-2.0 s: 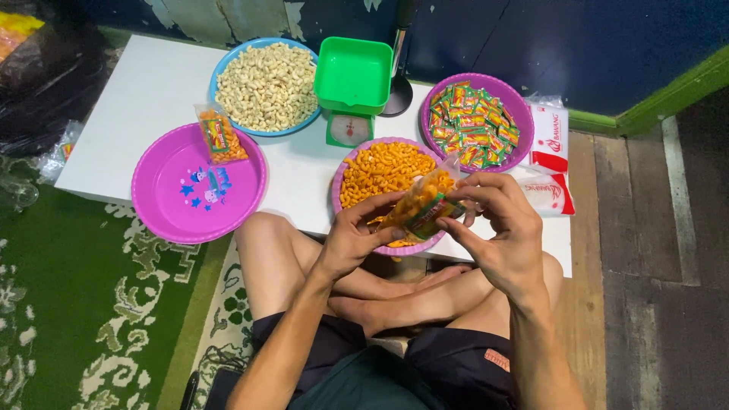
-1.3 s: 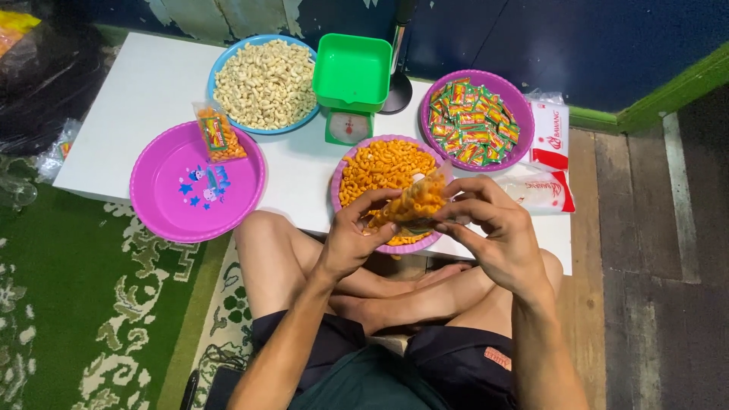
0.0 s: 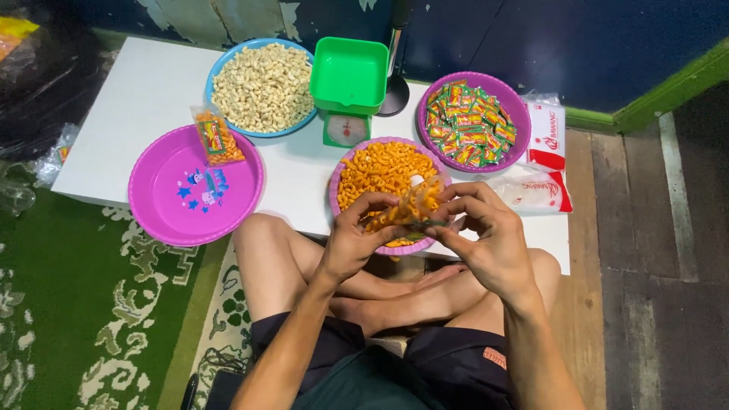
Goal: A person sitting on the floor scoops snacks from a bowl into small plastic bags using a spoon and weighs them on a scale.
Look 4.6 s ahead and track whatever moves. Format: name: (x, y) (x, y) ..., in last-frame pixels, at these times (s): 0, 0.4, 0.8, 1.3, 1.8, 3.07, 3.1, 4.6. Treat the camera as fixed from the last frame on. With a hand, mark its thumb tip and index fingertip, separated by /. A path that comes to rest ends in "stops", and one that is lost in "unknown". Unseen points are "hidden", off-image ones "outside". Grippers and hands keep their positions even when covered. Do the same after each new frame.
filled clear bag of orange snacks with green label: (408, 210) (407, 213) (406, 214) (404, 220) (405, 226) (397, 202) (397, 202) (183, 167)
left hand: (407, 229)/(400, 202) (416, 245)/(404, 192) (410, 240)/(393, 191) (406, 244)/(397, 198) (399, 243)/(393, 202) (389, 231)/(375, 194) (389, 231)/(375, 194) (157, 168)/(153, 162)
right hand: (429, 230)/(433, 219) (426, 230)/(429, 225) (443, 215)/(446, 198) (440, 195)/(433, 187) (409, 195)/(402, 194) (419, 215)/(426, 178) (418, 213)/(423, 183) (202, 146)/(206, 141)

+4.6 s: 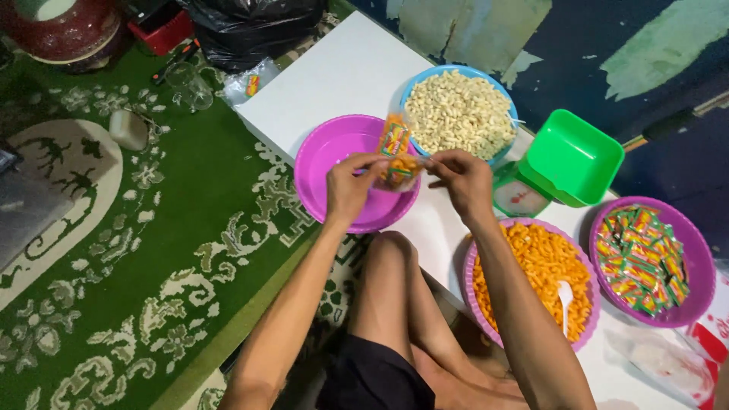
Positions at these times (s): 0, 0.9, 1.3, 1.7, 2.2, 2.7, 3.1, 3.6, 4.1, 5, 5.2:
filled clear bag of orange snacks with green label: (399, 173) (368, 122) (369, 124) (370, 122) (405, 129) stops
filled clear bag of orange snacks with green label: (395, 134) (395, 134) (395, 134) (395, 134) (394, 142) (394, 141) (395, 138) (395, 136) (429, 144) stops
light purple bowl of orange snacks: (532, 285) (532, 285) (532, 285) (532, 285) (532, 285) (532, 285) (532, 285) (532, 285) (532, 285) (514, 277) (507, 276)
left hand: (384, 165)/(384, 159) (353, 114)/(354, 111) (354, 112)/(356, 109) (354, 110)/(358, 109) (365, 126)/(364, 128) (386, 155)/(381, 148) (387, 155)/(379, 143) (387, 159)/(377, 143) (320, 174)/(315, 152) (476, 265)/(467, 240) (481, 262)/(467, 245)
right hand: (428, 165)/(432, 161) (395, 111)/(389, 109) (394, 113)/(388, 113) (392, 108)/(390, 102) (420, 117)/(423, 119) (417, 126)/(411, 126) (417, 128)/(413, 129) (416, 125)/(415, 127) (425, 173)/(424, 161) (594, 289)/(592, 283) (579, 300)/(575, 298)

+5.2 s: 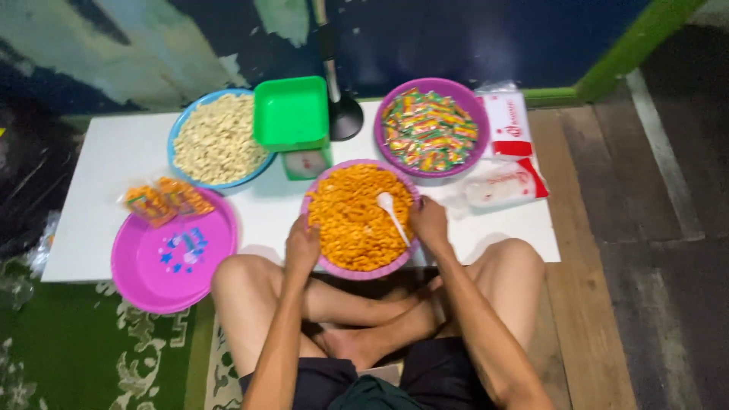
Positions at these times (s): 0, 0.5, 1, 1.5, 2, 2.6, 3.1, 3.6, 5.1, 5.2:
light purple bowl of orange snacks: (361, 219) (350, 216) (390, 212) (396, 202) stops
opened red and white pack of plastic bags: (501, 186) (501, 186) (501, 186) (501, 186) (501, 186) (537, 194) stops
left hand: (317, 223)/(306, 215) (304, 215)/(296, 209) (342, 228)/(341, 201) (342, 223)/(344, 195) (363, 205)/(365, 184) (481, 194)/(491, 191) (493, 191)/(505, 183) (493, 198)/(506, 187) (496, 196)/(504, 190) (495, 194)/(500, 193)
right hand: (413, 205)/(416, 204) (408, 217)/(408, 208) (451, 222)/(452, 207) (456, 214)/(456, 199) (490, 200)/(490, 194) (512, 203)/(510, 201) (510, 208)/(513, 190) (504, 202)/(504, 201) (505, 195)/(510, 191) (503, 196)/(506, 192)

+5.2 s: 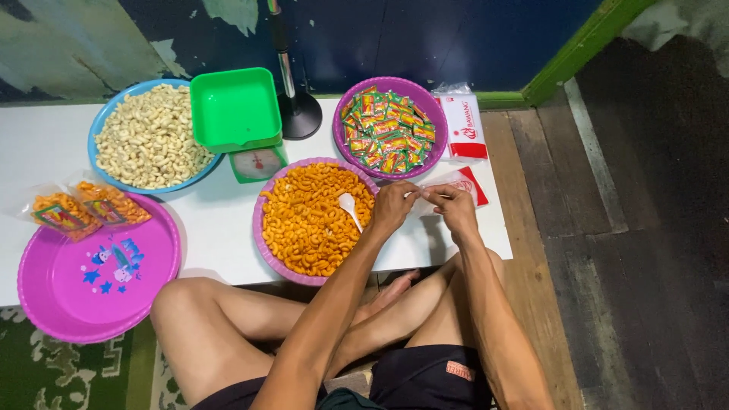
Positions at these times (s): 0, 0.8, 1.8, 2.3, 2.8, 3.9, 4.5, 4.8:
opened red and white pack of plastic bags: (456, 189) (455, 190) (455, 193) (438, 207) stops
small clear unlabeled plastic bag: hidden (412, 198) (393, 197) (308, 233) (296, 248) (309, 261) (315, 256) (311, 250)
left hand: (416, 195)/(421, 192) (406, 193)/(410, 190) (371, 191)/(372, 186) (276, 242)/(278, 239) (261, 258)/(263, 251) (278, 252)/(270, 244) (277, 253)/(267, 248) (289, 246)/(276, 246)
right hand: (423, 196)/(426, 191) (423, 199)/(424, 190) (425, 205)/(430, 191) (379, 226)/(389, 202) (325, 260)/(327, 239) (341, 236)/(343, 230) (354, 234)/(358, 224) (329, 245)/(343, 226)

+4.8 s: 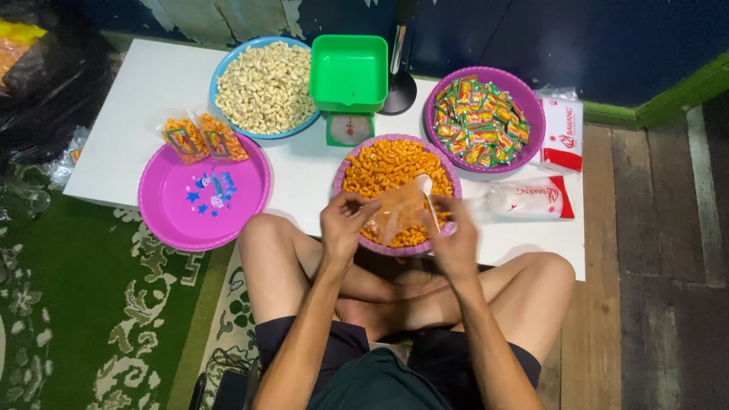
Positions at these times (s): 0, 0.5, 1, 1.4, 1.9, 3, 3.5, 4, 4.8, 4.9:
small clear unlabeled plastic bag: (398, 212) (397, 222) (400, 219) (395, 223) (394, 227) (392, 225) (387, 217) (344, 206) stops
white plastic spoon: (428, 196) (428, 196) (428, 196) (428, 196) (428, 196) (428, 196) (428, 196) (427, 193) (444, 195) (436, 200)
left hand: (379, 203)/(367, 201) (401, 221)/(393, 206) (391, 221)/(386, 203) (377, 217)/(390, 218) (386, 216)/(387, 207) (378, 226)/(388, 227) (374, 220)/(386, 206) (337, 221)/(338, 197) (349, 226)/(352, 210) (353, 226)/(356, 210)
right hand: (419, 209)/(434, 195) (401, 230)/(397, 221) (407, 226)/(411, 221) (421, 226)/(408, 220) (407, 238)/(392, 232) (402, 229)/(399, 216) (400, 225)/(398, 209) (430, 210)/(439, 204) (455, 216)/(457, 214) (445, 217)/(444, 222)

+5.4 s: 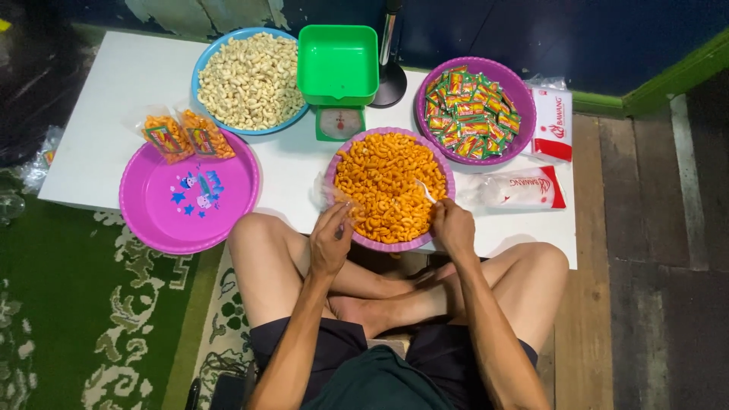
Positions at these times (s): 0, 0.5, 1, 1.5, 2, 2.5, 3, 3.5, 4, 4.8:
small clear unlabeled plastic bag: (336, 198) (346, 195) (345, 197) (357, 183) (361, 179) (363, 173) (377, 167) (384, 158) (385, 157) (374, 167)
white plastic spoon: (428, 194) (438, 187) (439, 189) (437, 187) (430, 186) (434, 181) (445, 161) (415, 147) (425, 145) (450, 151)
left hand: (349, 219)/(351, 203) (352, 208)/(353, 189) (350, 211)/(350, 192) (356, 192)/(354, 171) (358, 187)/(357, 167) (358, 182)/(356, 157) (371, 177)/(373, 154) (384, 169)/(383, 145) (378, 162)/(378, 144) (365, 172)/(367, 149)
right hand: (438, 205)/(436, 208) (455, 196)/(451, 188) (454, 197)/(446, 191) (455, 195)/(444, 189) (445, 193)/(433, 189) (455, 187)/(443, 183) (482, 164)/(467, 162) (431, 163)/(419, 159) (437, 158)/(426, 153) (464, 169)/(458, 158)

